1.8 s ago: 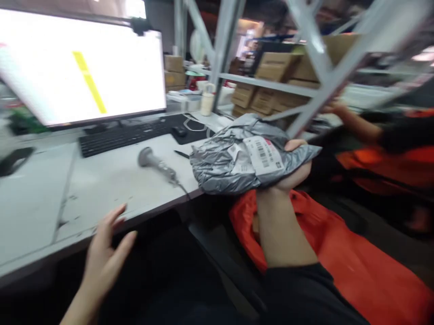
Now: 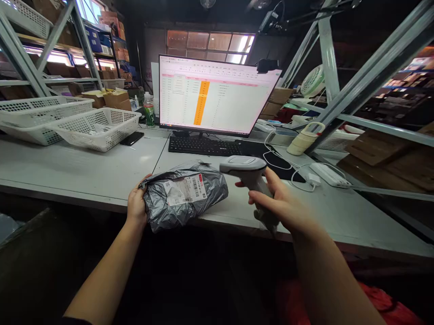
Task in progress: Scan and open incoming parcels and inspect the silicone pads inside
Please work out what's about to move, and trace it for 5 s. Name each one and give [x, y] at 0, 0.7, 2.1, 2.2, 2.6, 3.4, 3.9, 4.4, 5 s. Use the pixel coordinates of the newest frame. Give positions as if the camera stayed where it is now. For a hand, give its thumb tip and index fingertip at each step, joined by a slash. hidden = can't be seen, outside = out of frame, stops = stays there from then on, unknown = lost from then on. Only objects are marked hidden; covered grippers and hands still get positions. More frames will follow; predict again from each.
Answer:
gray plastic mailer bag: [183, 196] [176, 194] [156, 185] [155, 186] [165, 182] [174, 181] [176, 192] [176, 192] [169, 187]
gray barcode scanner: [252, 181] [250, 181] [233, 178] stops
black utility knife: [259, 190] [259, 190] [259, 190] [259, 190] [257, 189] [231, 176] [199, 174] [203, 171] [206, 171]
left hand: [150, 183]/[150, 176] [142, 180]/[143, 173] [127, 175]/[129, 169] [127, 174]/[129, 169] [139, 182]/[131, 170] [143, 171]/[143, 172] [174, 190]/[169, 172] [167, 175]/[167, 178] [147, 170]/[146, 173]
right hand: [247, 193]/[249, 164] [244, 189]/[247, 163] [237, 153]/[236, 151] [246, 162]/[245, 159] [257, 191]/[254, 181] [223, 167]/[219, 163] [188, 183]/[191, 174] [194, 176]/[195, 177] [201, 178]/[196, 170]

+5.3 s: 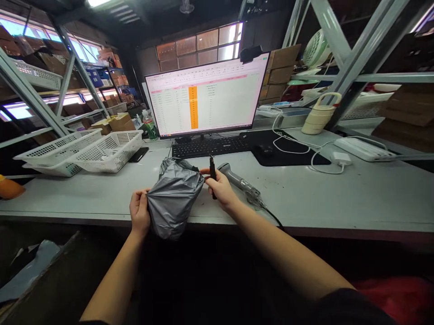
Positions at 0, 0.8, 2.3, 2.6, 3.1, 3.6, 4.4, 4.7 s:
gray plastic mailer bag: [174, 197] [166, 212] [191, 267] [179, 229] [186, 207] [177, 198] [170, 189] [167, 194]
black utility knife: [213, 176] [184, 148] [187, 196] [240, 166] [220, 175] [257, 174] [302, 172] [262, 164]
left hand: [145, 191]/[147, 192] [181, 196]/[181, 178] [177, 203]/[177, 214] [139, 192]/[146, 196] [167, 206]/[175, 185] [176, 219]/[176, 216] [138, 208]/[140, 206] [133, 190]/[138, 185]
right hand: [204, 179]/[198, 171] [173, 155]/[178, 153] [173, 208]/[195, 206] [213, 175]/[224, 182] [198, 163]/[204, 167] [189, 228]/[180, 211] [270, 169]/[273, 160] [254, 173]/[251, 164]

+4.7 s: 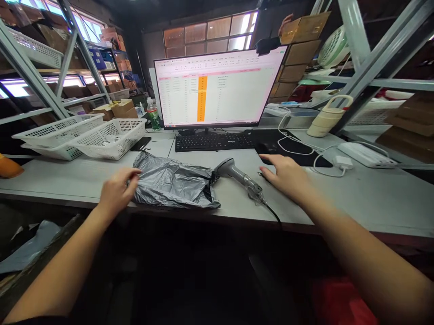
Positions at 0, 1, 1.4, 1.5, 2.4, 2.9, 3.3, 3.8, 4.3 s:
gray plastic mailer bag: [175, 182] [187, 178] [189, 192] [187, 195] [137, 178] [159, 162] stops
black utility knife: [267, 162] [282, 188] stops
orange plastic bag: hidden hidden hidden hidden [208, 169] [189, 185] [187, 181] [180, 194] [182, 193]
clear zip pouch with blue trim: hidden hidden hidden hidden [199, 152] [178, 172] [175, 179] [181, 193] [186, 191]
beige silicone pads: hidden hidden hidden hidden [200, 159] [179, 178] [176, 183] [181, 194] [186, 193]
left hand: [138, 177]/[143, 173] [197, 190]/[189, 197] [160, 164]/[156, 162] [160, 166]/[156, 167] [113, 163]/[98, 152] [172, 181]/[170, 173] [173, 182]/[169, 172] [164, 178]/[159, 173] [164, 182]/[160, 178]

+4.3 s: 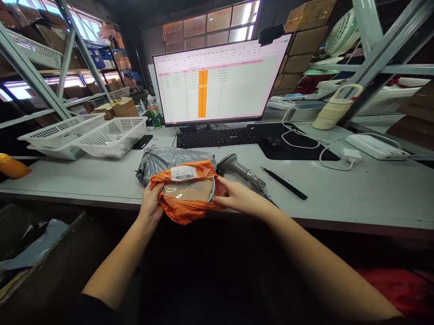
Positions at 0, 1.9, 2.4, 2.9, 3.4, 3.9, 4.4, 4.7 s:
gray plastic mailer bag: [166, 161] hidden outside [17, 211] [42, 239] stops
orange plastic bag: [184, 191] hidden outside hidden hidden hidden [17, 270] [17, 270]
clear zip pouch with blue trim: [189, 190] [235, 167] [229, 169] [224, 171] [196, 185] [183, 172] [188, 193] [190, 200]
beige silicone pads: [189, 191] [235, 168] [229, 170] [223, 172] [205, 187] [188, 173] [189, 194] [189, 202]
right hand: [212, 199]/[207, 181] [238, 177]/[248, 169] unknown

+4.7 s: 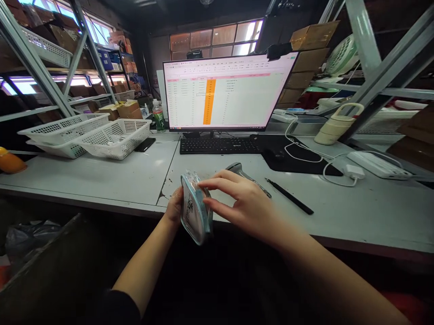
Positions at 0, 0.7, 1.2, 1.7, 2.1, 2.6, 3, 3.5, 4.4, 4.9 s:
clear zip pouch with blue trim: [195, 208] [186, 177] [191, 189] [192, 198] [200, 199] [201, 196] [197, 193] [193, 189] [194, 191] [197, 192]
beige silicone pads: [195, 209] [187, 179] [192, 190] [193, 199] [202, 200] hidden hidden hidden hidden hidden
left hand: [186, 183]/[194, 184] [185, 180]/[188, 175] [180, 179]/[186, 175] [182, 180]/[187, 176] [188, 182]/[189, 177] [186, 179]/[185, 178] [180, 176]/[178, 179] [181, 175]/[181, 174] [186, 165]/[183, 179] [192, 164]/[180, 178]
right hand: [205, 196]/[197, 185] [196, 199]/[189, 182] [203, 190]/[200, 187] [204, 205]/[201, 197] [214, 200]/[206, 187] [208, 180]/[211, 183] [219, 191]/[219, 200] [208, 193]/[203, 170] [199, 179]/[192, 171] [202, 174]/[202, 179]

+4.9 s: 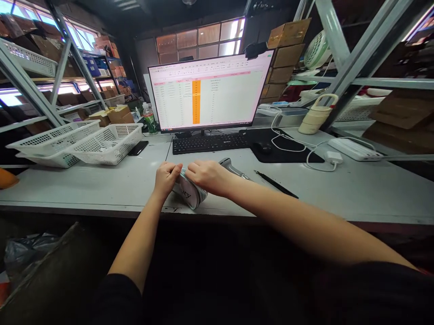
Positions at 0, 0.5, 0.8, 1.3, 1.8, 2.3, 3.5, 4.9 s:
clear zip pouch with blue trim: [189, 190] [187, 184] [186, 185] [191, 195] [191, 194] [193, 195] [193, 192] [174, 190]
beige silicone pads: hidden [195, 182] [194, 185] [193, 190] [194, 191] [196, 191] [199, 191] [201, 174]
left hand: [182, 163]/[173, 177] [176, 158]/[166, 171] [173, 162]/[172, 173] [181, 198]/[179, 206] [191, 199]/[184, 204] [190, 195]/[183, 203] [188, 193]/[192, 190] [162, 176]/[159, 162]
right hand: [192, 172]/[193, 177] [207, 203]/[206, 208] [201, 187]/[196, 184] [205, 180]/[193, 179] [197, 201]/[197, 180] [205, 202]/[205, 202] [214, 185]/[209, 174] [228, 166]/[221, 171]

